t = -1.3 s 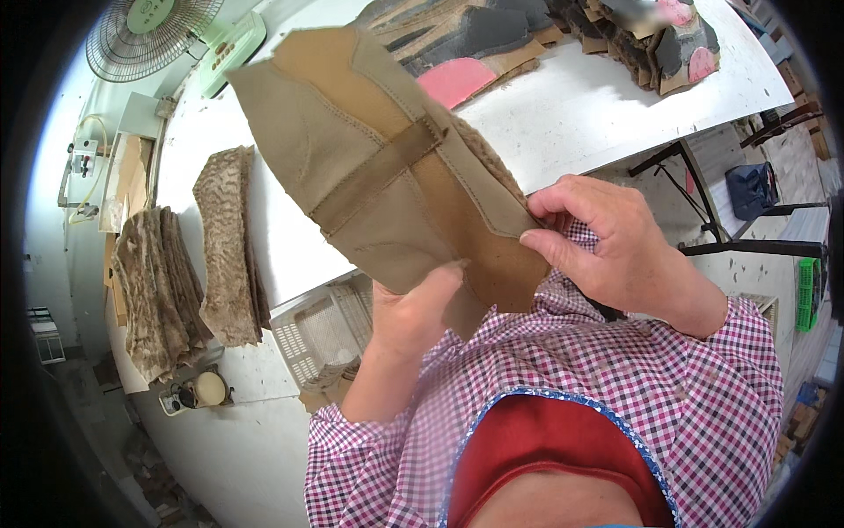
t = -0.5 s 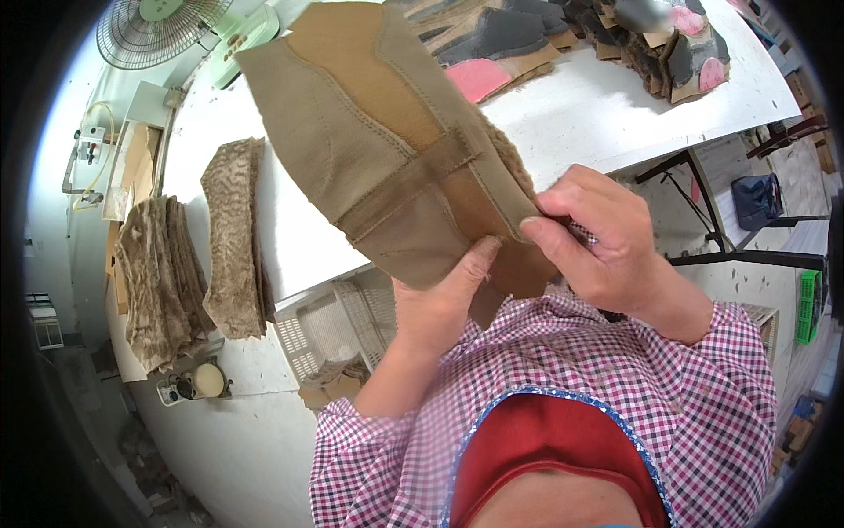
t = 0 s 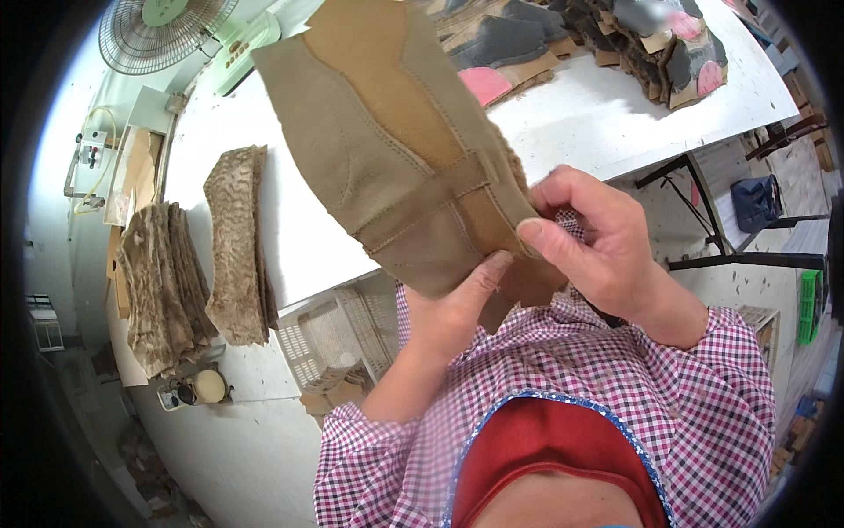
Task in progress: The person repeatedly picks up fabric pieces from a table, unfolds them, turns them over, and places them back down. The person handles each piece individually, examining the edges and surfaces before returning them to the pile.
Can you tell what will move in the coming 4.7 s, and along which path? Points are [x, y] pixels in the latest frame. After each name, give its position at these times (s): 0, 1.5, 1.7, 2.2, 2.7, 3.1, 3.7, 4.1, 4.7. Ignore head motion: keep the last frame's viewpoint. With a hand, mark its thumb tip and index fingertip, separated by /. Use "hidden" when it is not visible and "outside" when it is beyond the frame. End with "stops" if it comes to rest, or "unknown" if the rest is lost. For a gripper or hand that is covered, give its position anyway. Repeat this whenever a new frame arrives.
tan leather boot upper with fur lining: [402, 158] [483, 141] [465, 99] [489, 193] [499, 190] [490, 187] [497, 190] [529, 186] [521, 196]
left hand: [500, 252]/[487, 229] [539, 279]/[532, 257] [476, 272]/[457, 238] [486, 251]/[467, 237] [435, 253]/[435, 238] [438, 250]/[437, 235] [375, 257]/[372, 227] [435, 164]/[451, 149] [443, 199]/[460, 181]
right hand: [531, 231]/[537, 216] [597, 76]/[582, 59] [622, 47]/[592, 24] [536, 149]/[546, 133] [501, 211]/[461, 171] [465, 213]/[421, 188] [464, 228]/[425, 200] [513, 227]/[485, 196] [647, 121]/[621, 128]

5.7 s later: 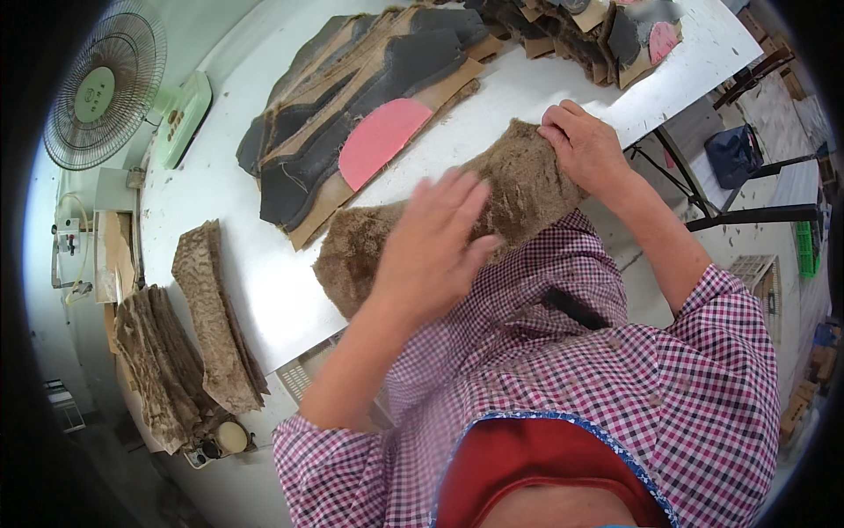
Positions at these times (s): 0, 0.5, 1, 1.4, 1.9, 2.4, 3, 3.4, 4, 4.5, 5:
tan leather boot upper with fur lining: [455, 218] [447, 227] [448, 227] [443, 228] [443, 231] [439, 230] [434, 242] [449, 231] [463, 248] [203, 290] [206, 328]
left hand: [491, 237]/[479, 181] [552, 208]/[534, 158] [499, 265]/[440, 209] [406, 300]/[387, 253] [416, 291]/[422, 279] [428, 296]/[419, 272] [367, 292]/[315, 265] [476, 210]/[448, 178] [411, 278]/[410, 248] [194, 301]/[183, 279] [255, 211]/[234, 192]
right hand: [547, 128]/[552, 126] [533, 167]/[518, 142] [517, 187]/[511, 136] [512, 184]/[506, 135] [444, 243]/[417, 224] [440, 259]/[411, 233] [498, 189]/[482, 138] [540, 159]/[535, 117] [558, 211]/[542, 198] [511, 149]/[493, 148] [393, 129]/[394, 128]

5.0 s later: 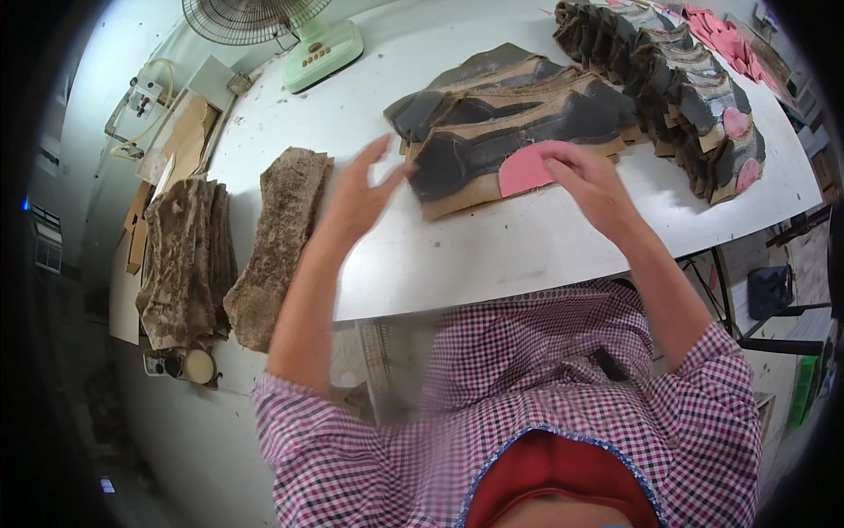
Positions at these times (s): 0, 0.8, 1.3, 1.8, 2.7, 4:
grey-backed brown fur lining: hidden [587, 222] [590, 252] [554, 217] [600, 248] [620, 224]
tan leather boot upper with strap: [521, 156] [518, 137] [562, 292] [547, 266] [529, 260] [564, 233]
left hand: [401, 169]/[382, 144] [524, 166]/[525, 153] [515, 184]/[566, 165] [562, 248]/[563, 207] [516, 284]/[542, 250] [579, 294]/[557, 254]
right hand: [556, 166]/[550, 164] [610, 193]/[595, 181] [659, 263]/[628, 241] [596, 255]/[591, 230] [616, 217]/[617, 206] [626, 246]/[626, 242]

